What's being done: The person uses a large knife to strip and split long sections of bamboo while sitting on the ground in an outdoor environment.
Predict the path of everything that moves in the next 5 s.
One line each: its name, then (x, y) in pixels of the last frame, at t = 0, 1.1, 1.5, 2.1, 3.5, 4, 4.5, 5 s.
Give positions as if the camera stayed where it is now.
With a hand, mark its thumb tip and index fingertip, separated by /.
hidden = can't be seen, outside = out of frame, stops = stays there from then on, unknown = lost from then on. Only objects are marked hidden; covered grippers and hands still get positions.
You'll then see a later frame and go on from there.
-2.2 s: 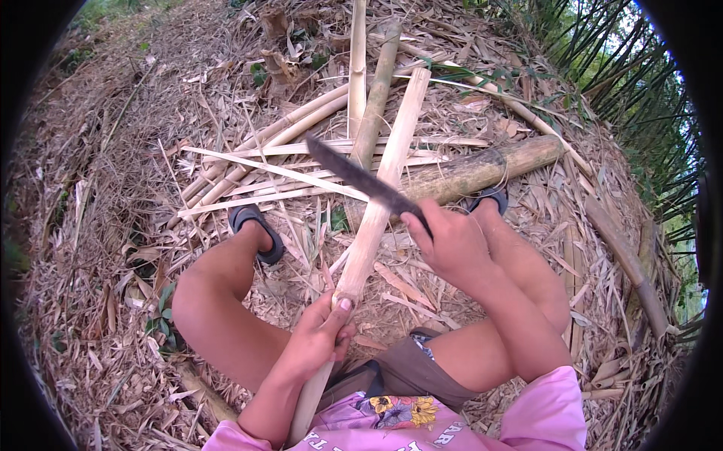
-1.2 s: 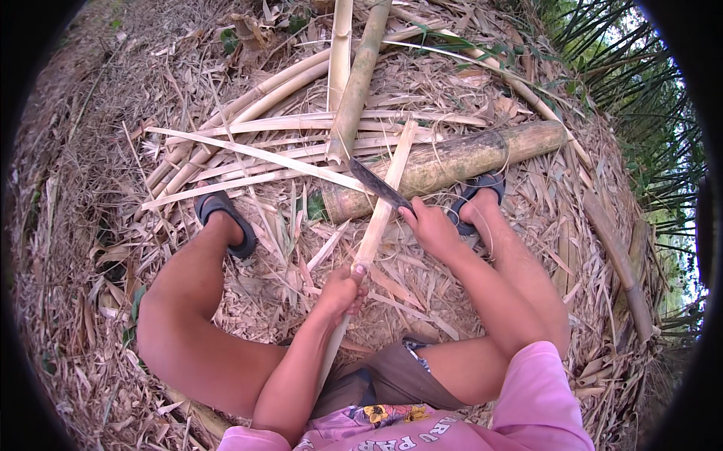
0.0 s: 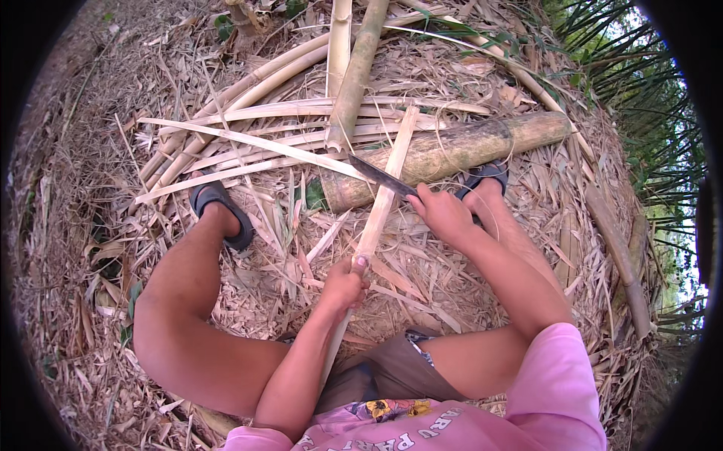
large machete with reddish handle: (401, 188) (389, 208) (380, 224) (388, 208) (407, 188) (397, 187) (391, 192) (396, 195)
right hand: (410, 198)/(425, 197) (402, 217)/(418, 215) (393, 232)/(409, 227) (402, 218)/(416, 215) (415, 198)/(429, 198) (408, 201)/(421, 198) stops

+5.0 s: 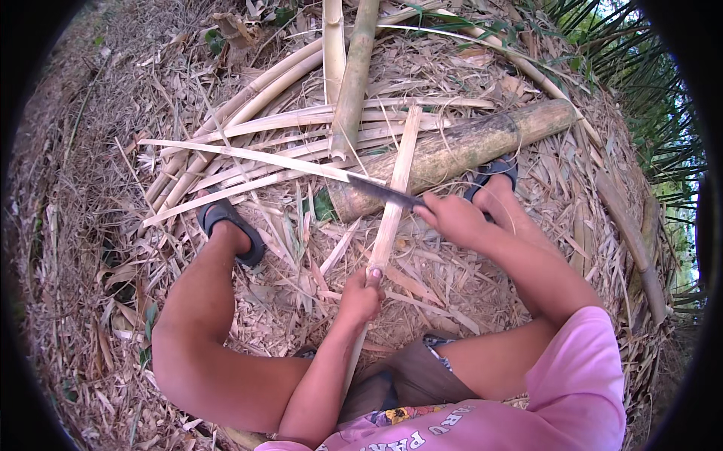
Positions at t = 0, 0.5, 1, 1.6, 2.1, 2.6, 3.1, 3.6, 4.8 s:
large machete with reddish handle: (407, 201) (426, 174) (411, 223) (417, 223) (603, 161) (389, 378) (360, 409) (455, 185) (345, 359)
long split bamboo strip: (380, 255) (378, 252) (379, 254) (381, 253) (371, 299) (345, 334) (321, 333) (314, 332) (321, 347)
left hand: (376, 270)/(379, 277) (375, 268)/(382, 280) (376, 268)/(381, 280) (379, 269)/(383, 283) (355, 368)/(371, 356) (341, 416)/(355, 402) (326, 405)/(340, 396) (322, 387)/(328, 370) (312, 392)/(325, 353)
right hand: (421, 204)/(434, 203) (427, 187)/(437, 193) (423, 225)/(436, 226) (426, 237)/(437, 238) (602, 199)/(565, 200) (468, 360)/(466, 361) (436, 391)/(407, 384) (501, 269)/(515, 215) (380, 340)/(399, 332)

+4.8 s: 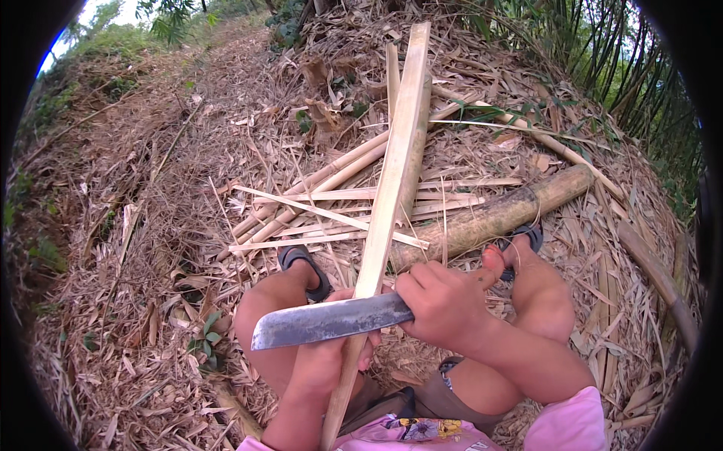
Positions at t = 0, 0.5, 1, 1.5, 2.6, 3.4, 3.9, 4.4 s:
large machete with reddish handle: (378, 311) (381, 298) (381, 292) (403, 246) (417, 211) (500, 156) (368, 279) (389, 216)
long split bamboo strip: (366, 288) (372, 277) (374, 272) (366, 287) (365, 319) (343, 317) (354, 266) (357, 282)
left hand: (354, 314)/(367, 299) (365, 312)/(378, 311) (366, 306)/(379, 315) (359, 319)/(372, 319) (350, 362)/(356, 376) (330, 355)/(340, 359) (340, 299)/(358, 302) (339, 309)/(356, 310)
right hand: (403, 305)/(413, 292) (411, 286)/(417, 284) (410, 274)/(416, 278) (434, 239)/(437, 242) (447, 192)/(451, 196) (487, 152)/(494, 165) (382, 274)/(392, 269) (405, 220)/(410, 224)

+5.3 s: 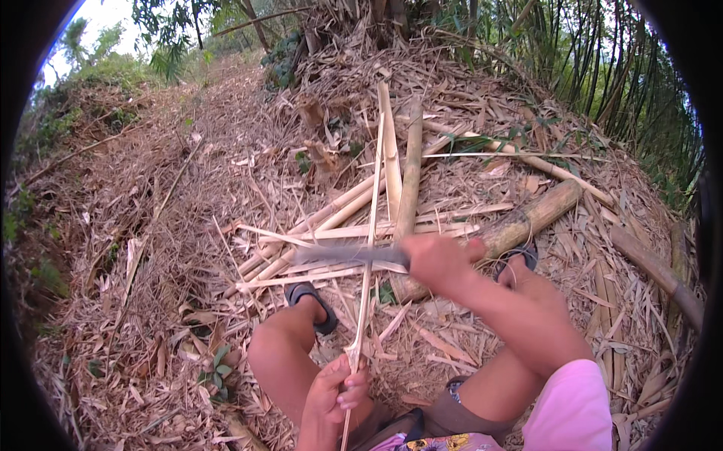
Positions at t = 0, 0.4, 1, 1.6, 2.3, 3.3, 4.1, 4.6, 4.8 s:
large machete with reddish handle: (390, 255) (403, 245) (455, 189) (374, 303) (373, 310) (410, 235) (409, 249) (400, 254) (431, 202)
long split bamboo strip: (360, 327) (366, 347) (366, 331) (369, 288) (368, 293) (377, 332) (376, 337) (369, 342) (380, 352)
left hand: (345, 357)/(360, 363) (350, 382)/(363, 387) (355, 366)/(366, 370) (369, 323)/(381, 321) (372, 329)/(382, 328) (380, 360)/(388, 362) (374, 374)/(383, 376) (376, 376)/(382, 377) (375, 386)/(380, 390)
right hand: (412, 246)/(416, 250) (424, 226)/(429, 224) (441, 189)/(445, 210) (389, 296)/(398, 296) (391, 304)/(397, 303) (425, 242)/(427, 243) (421, 246)/(426, 248) (435, 214)/(440, 217) (439, 211)/(443, 217)

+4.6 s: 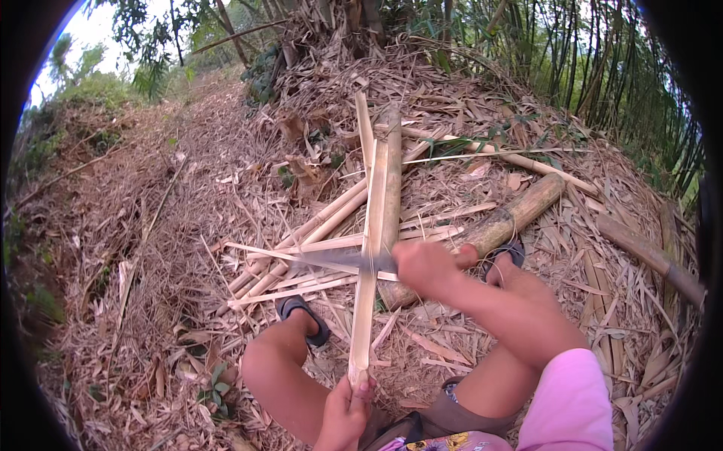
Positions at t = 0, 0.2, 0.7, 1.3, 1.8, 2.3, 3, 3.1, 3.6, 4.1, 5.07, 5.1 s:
large machete with reddish handle: (384, 262) (410, 208) (397, 239) (417, 203) (353, 319) (365, 310) (388, 243) (393, 241) (383, 288) (355, 296) (369, 297) (371, 270)
long split bamboo strip: (359, 350) (371, 359) (362, 373) (349, 324) (339, 309) (343, 305) (356, 312) (358, 306) (349, 290) (342, 283) (347, 309) (346, 313)
left hand: (369, 382)/(375, 382) (369, 391)/(375, 395) (362, 410)/(370, 412) (336, 351)/(361, 351) (347, 335)/(346, 323) (357, 340)/(355, 327) (345, 328)/(354, 322) (323, 331)/(351, 332) (333, 343)/(358, 363) (327, 347)/(343, 366) (329, 385)/(344, 404) (329, 388)/(344, 407)
right hand: (416, 219)/(421, 222) (419, 216)/(424, 221) (425, 216)/(430, 221) (407, 213)/(416, 218) (373, 313)/(379, 308) (394, 263)/(400, 268) (362, 267)/(376, 284) (364, 263)/(377, 275) (367, 291)/(385, 296) (376, 287)/(380, 290) (394, 273)/(396, 270) (395, 265)/(398, 263)

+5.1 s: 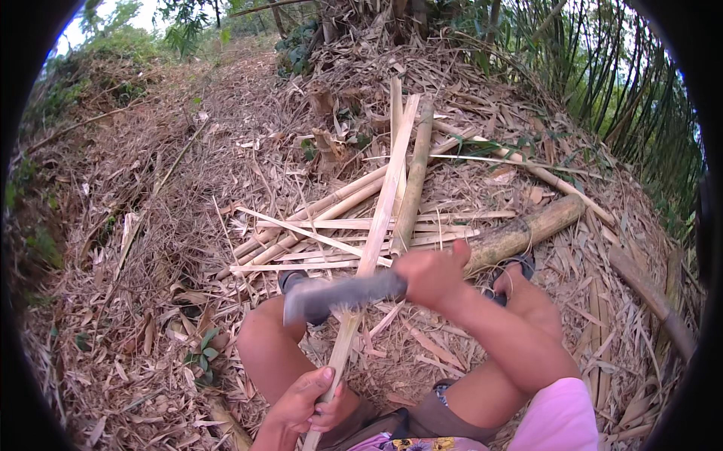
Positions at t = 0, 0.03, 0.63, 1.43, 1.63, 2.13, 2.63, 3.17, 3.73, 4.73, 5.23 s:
large machete with reddish handle: (382, 285) (388, 258) (401, 232) (469, 173) (475, 185) (449, 183) (525, 179) (423, 226) (402, 235) (416, 219) (349, 163)
long split bamboo strip: (358, 293) (357, 297) (339, 334) (327, 343) (345, 332) (348, 341) (326, 337) (350, 239) (376, 267) (365, 255) (294, 193)
left hand: (326, 370)/(337, 391) (326, 372)/(337, 394) (308, 409)/(314, 427) (299, 423)/(305, 435) (316, 414)/(324, 426) (315, 411)/(321, 423) (302, 416)/(313, 429) (346, 271)/(356, 282) (386, 296)/(376, 303) (255, 331)/(244, 310) (219, 370)/(201, 338)
right hand: (411, 265)/(414, 262) (414, 257)/(416, 255) (413, 243)/(417, 244) (462, 180)/(468, 188) (467, 186)/(472, 195) (449, 194)/(453, 199) (508, 180)/(516, 188) (418, 223)/(421, 231) (419, 243)/(422, 247) (386, 220)/(395, 233) (333, 148)/(329, 161)

